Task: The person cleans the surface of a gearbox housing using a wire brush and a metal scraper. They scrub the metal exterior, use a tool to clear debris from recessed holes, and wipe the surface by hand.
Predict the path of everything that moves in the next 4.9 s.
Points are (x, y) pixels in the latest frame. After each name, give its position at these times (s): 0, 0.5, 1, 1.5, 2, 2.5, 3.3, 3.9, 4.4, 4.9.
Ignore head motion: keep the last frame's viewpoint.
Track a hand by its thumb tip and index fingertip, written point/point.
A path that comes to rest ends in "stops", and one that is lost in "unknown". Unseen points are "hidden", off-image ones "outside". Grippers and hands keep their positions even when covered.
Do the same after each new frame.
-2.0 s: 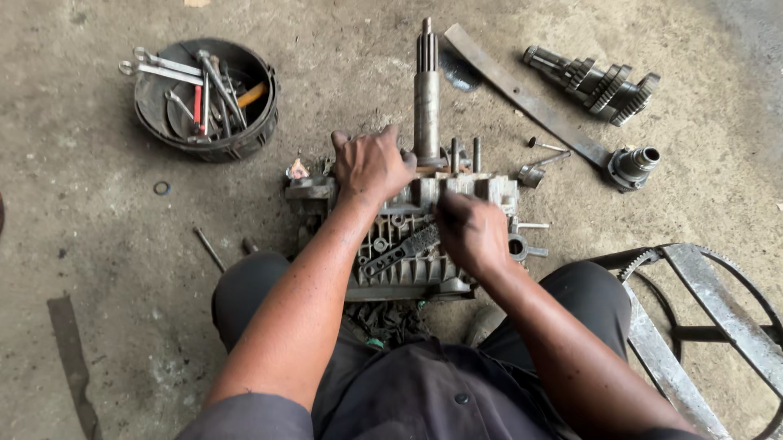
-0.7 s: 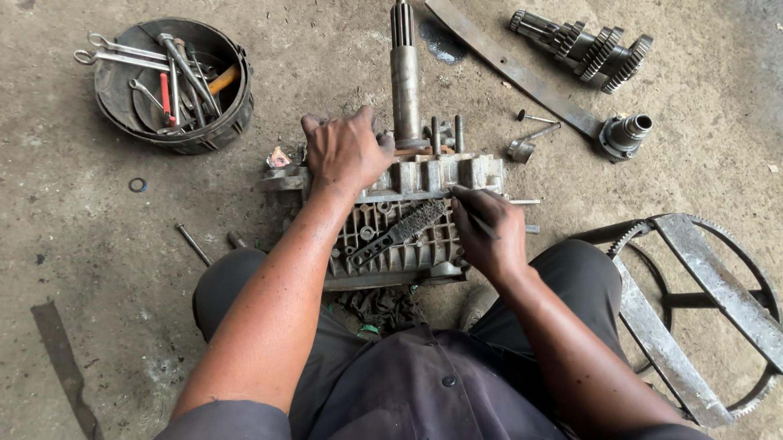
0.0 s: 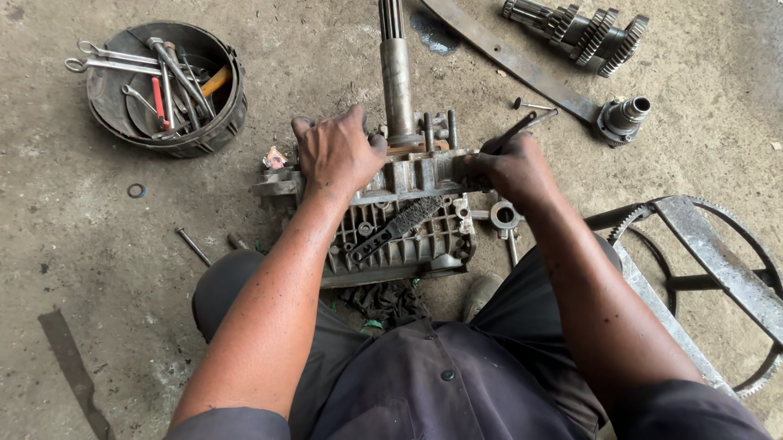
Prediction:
flat metal scraper blade: (504, 138) (481, 148) (451, 204) (474, 173) (482, 179) (461, 188) (478, 186) (472, 192) (444, 204) (494, 193)
right hand: (464, 156)/(467, 167) (455, 168)/(470, 178) (445, 182)/(457, 201) (458, 170)/(468, 181) (460, 176)/(472, 186) (450, 171)/(459, 193) (445, 174)/(445, 181) (449, 177)/(449, 186) (442, 207)/(460, 220) (458, 176)/(460, 171)

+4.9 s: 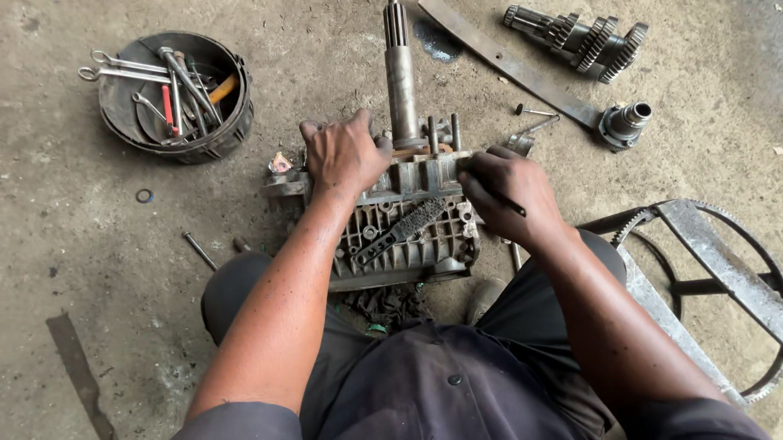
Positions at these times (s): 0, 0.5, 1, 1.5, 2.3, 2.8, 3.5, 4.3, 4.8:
flat metal scraper blade: (498, 196) (466, 191) (465, 186) (461, 155) (472, 121) (462, 132) (451, 132) (493, 152) (501, 190)
right hand: (462, 179)/(464, 175) (456, 205)/(442, 189) (444, 190)/(442, 181) (443, 167)/(447, 167) (453, 143)/(451, 149) (439, 155)/(441, 156) (439, 163)/(450, 167) (465, 159)/(471, 171) (467, 180)/(459, 189)

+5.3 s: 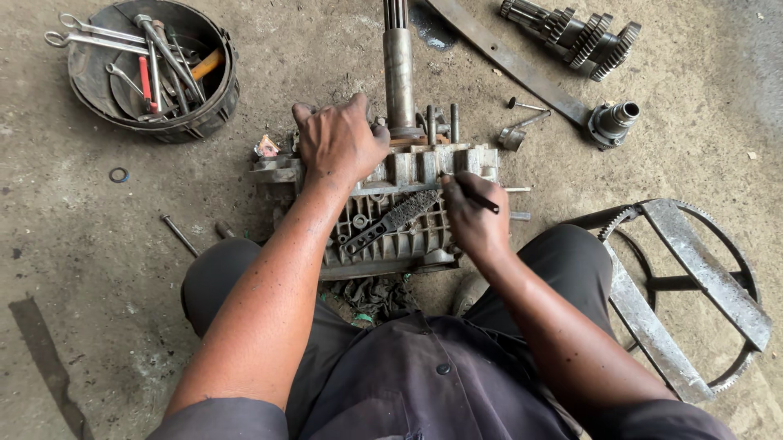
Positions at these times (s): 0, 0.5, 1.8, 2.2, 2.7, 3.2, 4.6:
flat metal scraper blade: (473, 196) (497, 191) (480, 203) (487, 203) (479, 188) (497, 140) (470, 157)
right hand: (455, 178)/(455, 196) (467, 178)/(469, 198) (465, 175)/(464, 196) (467, 181)/(464, 195) (450, 171)/(445, 179) (459, 157)/(471, 177) (446, 161)/(439, 174)

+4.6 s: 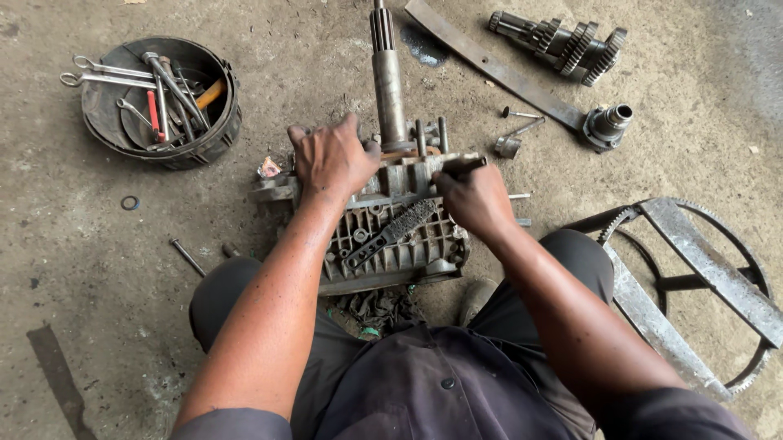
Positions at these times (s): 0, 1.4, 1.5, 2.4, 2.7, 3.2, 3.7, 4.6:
flat metal scraper blade: (460, 169) (471, 157) (466, 161) (483, 173) (519, 177) (510, 184) (525, 188) (517, 179)
right hand: (437, 174)/(431, 187) (443, 171)/(450, 188) (445, 173)/(456, 193) (458, 176)/(459, 183) (476, 180)/(473, 184) (479, 180)/(478, 192) (491, 181)/(487, 187) (488, 175)/(480, 180)

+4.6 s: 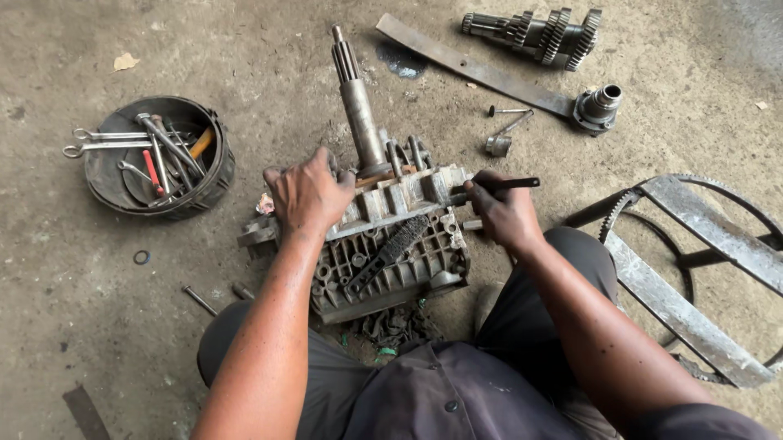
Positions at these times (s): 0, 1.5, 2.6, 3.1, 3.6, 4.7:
flat metal scraper blade: (499, 185) (494, 163) (495, 166) (494, 172) (499, 166) (482, 172)

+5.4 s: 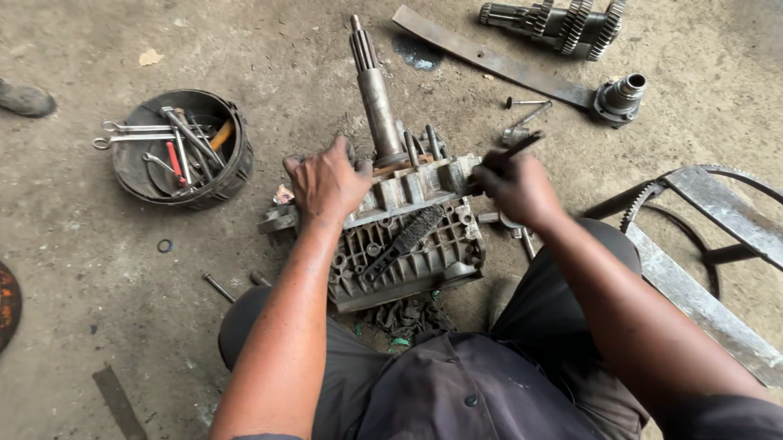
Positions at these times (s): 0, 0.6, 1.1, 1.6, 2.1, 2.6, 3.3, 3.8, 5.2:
flat metal scraper blade: (509, 153) (495, 144) (492, 146) (497, 145) (521, 142) (520, 169) (519, 172) (510, 151) (478, 138)
right hand: (482, 167)/(482, 174) (471, 168)/(477, 180) (472, 167)/(478, 180) (474, 166)/(477, 179) (484, 157)/(481, 159) (487, 173)/(485, 176) (489, 172)/(486, 188) (471, 162)/(473, 169) (456, 168)/(458, 164)

